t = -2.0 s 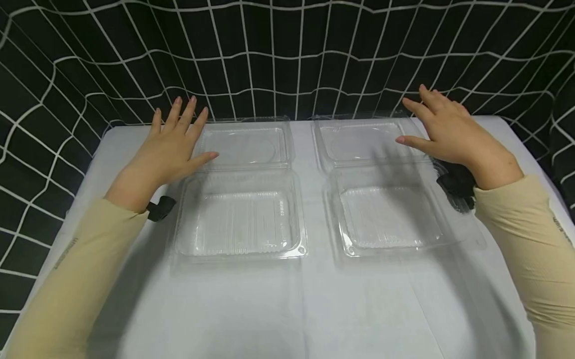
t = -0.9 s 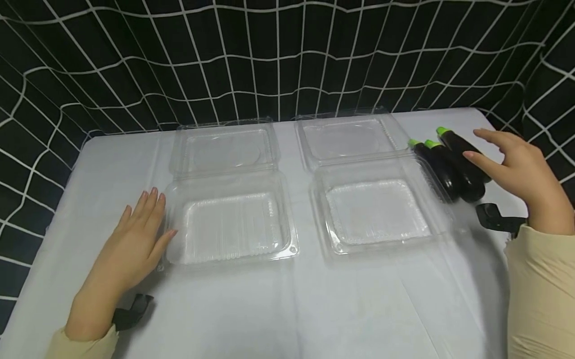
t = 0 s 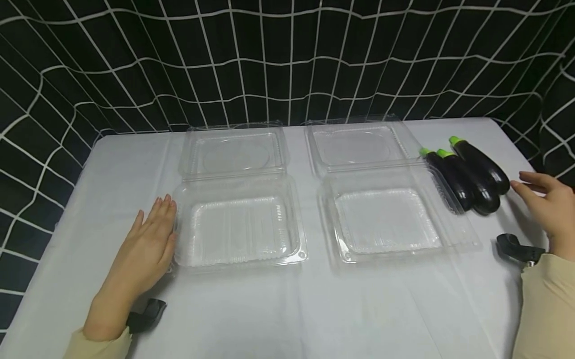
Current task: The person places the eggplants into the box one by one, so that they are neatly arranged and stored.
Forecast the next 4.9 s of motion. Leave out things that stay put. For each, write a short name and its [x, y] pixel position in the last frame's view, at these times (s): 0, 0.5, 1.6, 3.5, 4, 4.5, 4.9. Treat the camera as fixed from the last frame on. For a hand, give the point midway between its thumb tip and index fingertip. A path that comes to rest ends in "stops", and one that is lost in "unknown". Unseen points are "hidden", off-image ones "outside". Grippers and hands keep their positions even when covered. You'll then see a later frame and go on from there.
dark purple eggplant with green stem: [482, 165] [482, 165] [487, 161] hidden hidden [507, 108] [495, 110]
right hand: [508, 177] [501, 178] [496, 182] unknown

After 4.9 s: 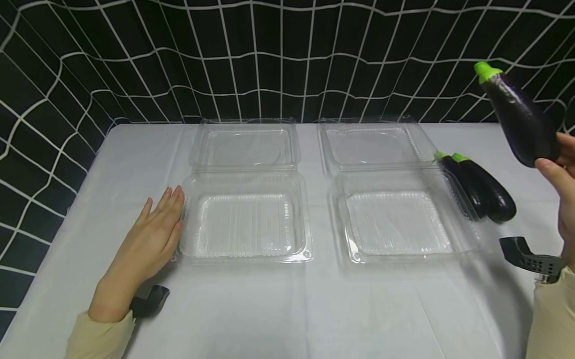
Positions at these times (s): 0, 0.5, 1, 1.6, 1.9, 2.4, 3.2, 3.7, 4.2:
dark purple eggplant with green stem: [519, 115] [504, 117] [501, 114] [469, 122] [438, 132] [413, 144] [391, 156] [375, 165] [352, 171]
right hand: [533, 148] [520, 148] [515, 147] [493, 153] [467, 160] [447, 170] [432, 183] [418, 189] [398, 192]

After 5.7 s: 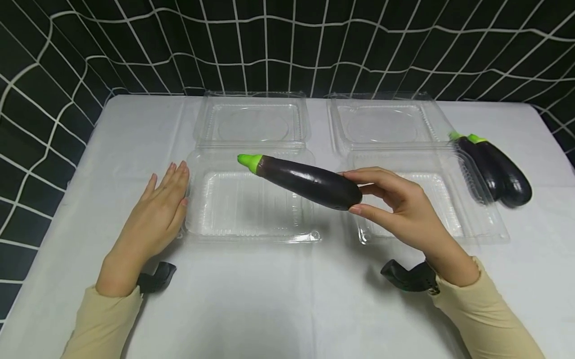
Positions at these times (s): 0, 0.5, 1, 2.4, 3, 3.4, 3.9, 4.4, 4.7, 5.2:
dark purple eggplant with green stem: [304, 182] [284, 195] [272, 205] [257, 219] [253, 221] [259, 212] stops
right hand: [355, 194] [334, 204] [320, 209] [297, 216] [297, 215] [310, 210] [335, 203] [367, 196] [385, 189] [418, 180]

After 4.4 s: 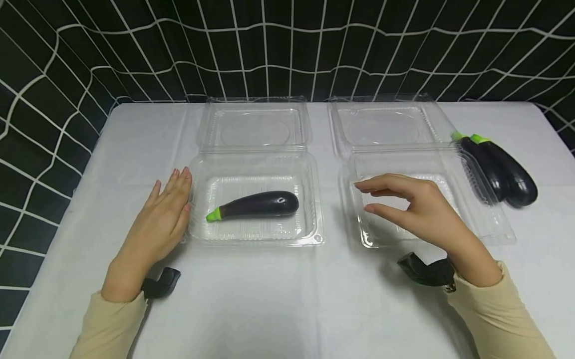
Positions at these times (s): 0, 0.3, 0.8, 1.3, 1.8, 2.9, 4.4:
right hand: [368, 198] [387, 191] [420, 181] [452, 170] [466, 167] [502, 162] [531, 172]

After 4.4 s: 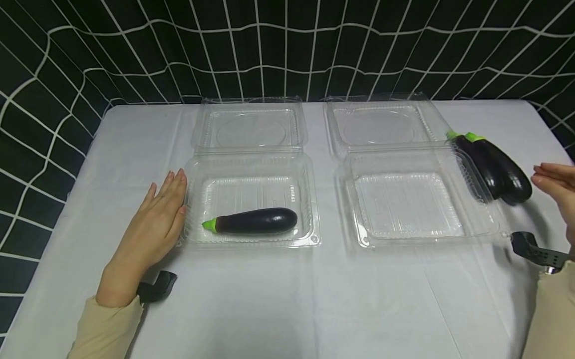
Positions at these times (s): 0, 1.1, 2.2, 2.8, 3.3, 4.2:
dark purple eggplant with green stem: [503, 167] [503, 167] [501, 166] [501, 166] [504, 166] [517, 155]
right hand: [525, 170] [519, 175] [513, 180] [512, 180] [516, 179] [526, 171]

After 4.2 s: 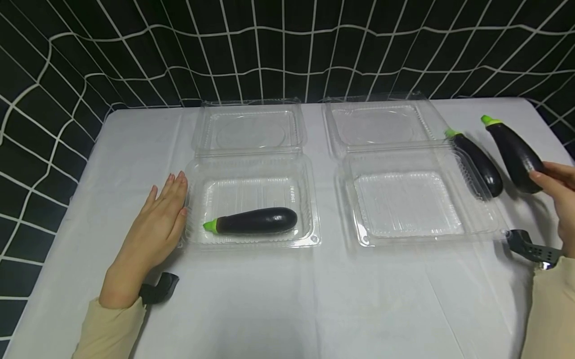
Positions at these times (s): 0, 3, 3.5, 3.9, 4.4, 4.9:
dark purple eggplant with green stem: [516, 153] [518, 120] [509, 120] [502, 121] [491, 121] [480, 124]
right hand: [525, 168] [534, 143] unknown

